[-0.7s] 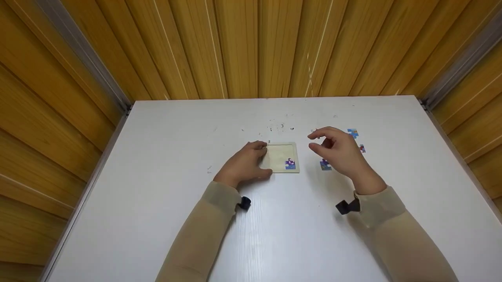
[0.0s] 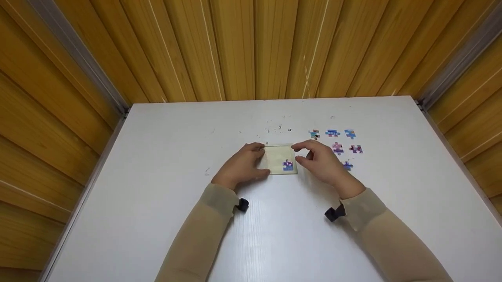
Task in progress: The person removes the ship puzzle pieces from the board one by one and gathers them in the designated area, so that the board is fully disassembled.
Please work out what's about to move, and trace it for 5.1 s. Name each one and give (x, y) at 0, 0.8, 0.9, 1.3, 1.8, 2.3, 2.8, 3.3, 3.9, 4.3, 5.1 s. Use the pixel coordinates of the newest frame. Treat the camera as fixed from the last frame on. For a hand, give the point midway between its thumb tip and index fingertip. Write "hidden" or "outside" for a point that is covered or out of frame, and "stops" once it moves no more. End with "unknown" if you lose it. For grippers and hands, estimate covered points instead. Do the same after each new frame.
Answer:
blue and purple corner puzzle piece: (288, 165) (288, 166) (288, 166) (288, 166) (288, 166) (288, 166) (288, 167) (288, 166) (287, 163) (292, 152) (323, 145)
right hand: (298, 156) (291, 168) (291, 169) (291, 169) (291, 168) (291, 170) (290, 169) (291, 169) (290, 167) (297, 158) (328, 151)

